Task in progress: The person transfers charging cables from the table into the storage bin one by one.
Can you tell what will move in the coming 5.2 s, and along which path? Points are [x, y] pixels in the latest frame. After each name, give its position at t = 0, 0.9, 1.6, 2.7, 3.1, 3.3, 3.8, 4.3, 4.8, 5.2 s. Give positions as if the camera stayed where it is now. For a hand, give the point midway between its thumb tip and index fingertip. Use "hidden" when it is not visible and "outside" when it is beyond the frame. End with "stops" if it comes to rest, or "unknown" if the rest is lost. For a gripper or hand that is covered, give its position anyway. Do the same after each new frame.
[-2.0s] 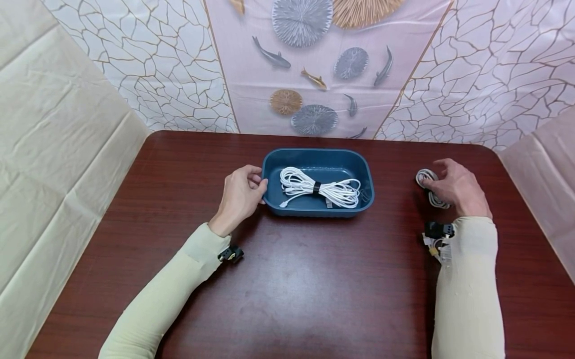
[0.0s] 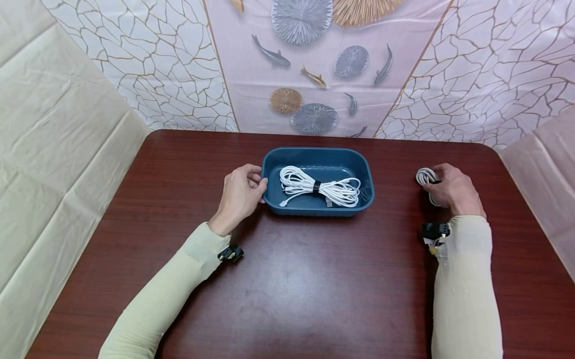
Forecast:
gray bundled cable with black strap: [433, 186] [432, 186] [434, 184] [437, 178] [437, 176] [437, 175] [437, 173] [438, 173] [436, 171] [433, 169]
right hand: [434, 178] [434, 178] [434, 176] [437, 170] [437, 169] [437, 168] [436, 166] [436, 165] [434, 164] [431, 163]

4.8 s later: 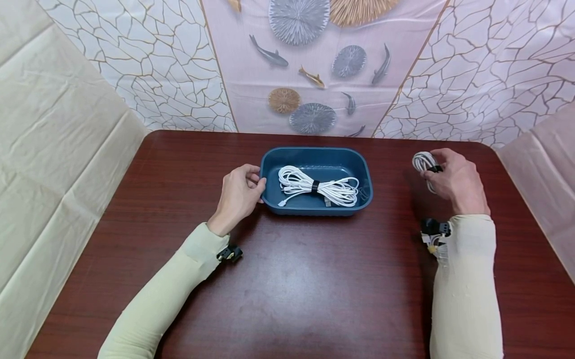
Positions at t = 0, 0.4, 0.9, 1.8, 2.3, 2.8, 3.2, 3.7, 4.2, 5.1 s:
gray bundled cable with black strap: [434, 170] [431, 168] [434, 166] [431, 164] [427, 164] [424, 164] [421, 163] [419, 162] [416, 162] [411, 161]
right hand: [432, 163] [429, 162] [431, 160] [427, 158] [423, 157] [418, 157] [415, 157] [413, 156] [410, 155] [405, 154]

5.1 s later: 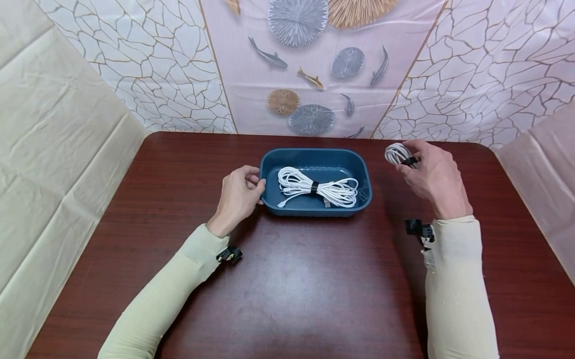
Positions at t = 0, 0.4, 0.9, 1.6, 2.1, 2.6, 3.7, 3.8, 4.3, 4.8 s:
gray bundled cable with black strap: [410, 162] [406, 162] [404, 161] [397, 161] [393, 162] [389, 162] [378, 163] [378, 163] [372, 164] [367, 164]
right hand: [403, 155] [401, 155] [398, 155] [392, 155] [389, 157] [384, 159] [375, 162] [374, 161] [370, 162] [364, 164]

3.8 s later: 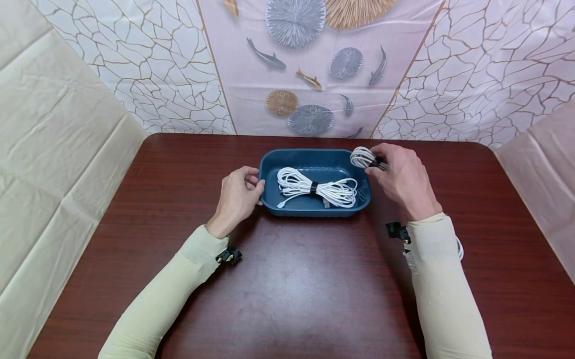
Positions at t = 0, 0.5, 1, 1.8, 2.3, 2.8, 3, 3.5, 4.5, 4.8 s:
gray bundled cable with black strap: [376, 163] [371, 164] [366, 164] [359, 166] [354, 168] [348, 171] [345, 172] [341, 173] [331, 178] [327, 180]
right hand: [373, 161] [369, 162] [363, 164] [357, 166] [352, 168] [345, 171] [343, 171] [338, 174] [328, 179] [324, 180]

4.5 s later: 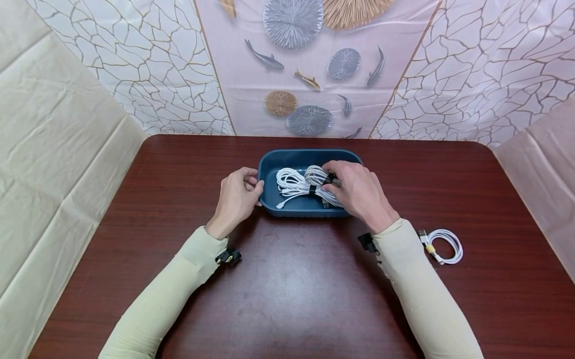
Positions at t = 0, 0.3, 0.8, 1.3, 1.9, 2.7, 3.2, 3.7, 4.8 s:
gray bundled cable with black strap: [330, 178] [326, 181] [320, 185] [315, 188] [310, 192] [306, 196] [306, 197] [305, 198] [302, 200]
right hand: [327, 179] [323, 181] [316, 184] [312, 188] [306, 193] [303, 198] stops

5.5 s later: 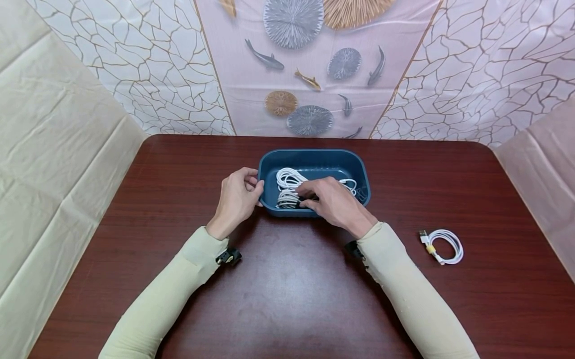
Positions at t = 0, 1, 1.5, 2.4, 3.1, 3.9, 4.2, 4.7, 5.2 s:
right hand: [302, 199] [307, 196] [316, 193] [340, 186] [360, 189] [384, 199] [392, 204] [406, 212] [420, 219]

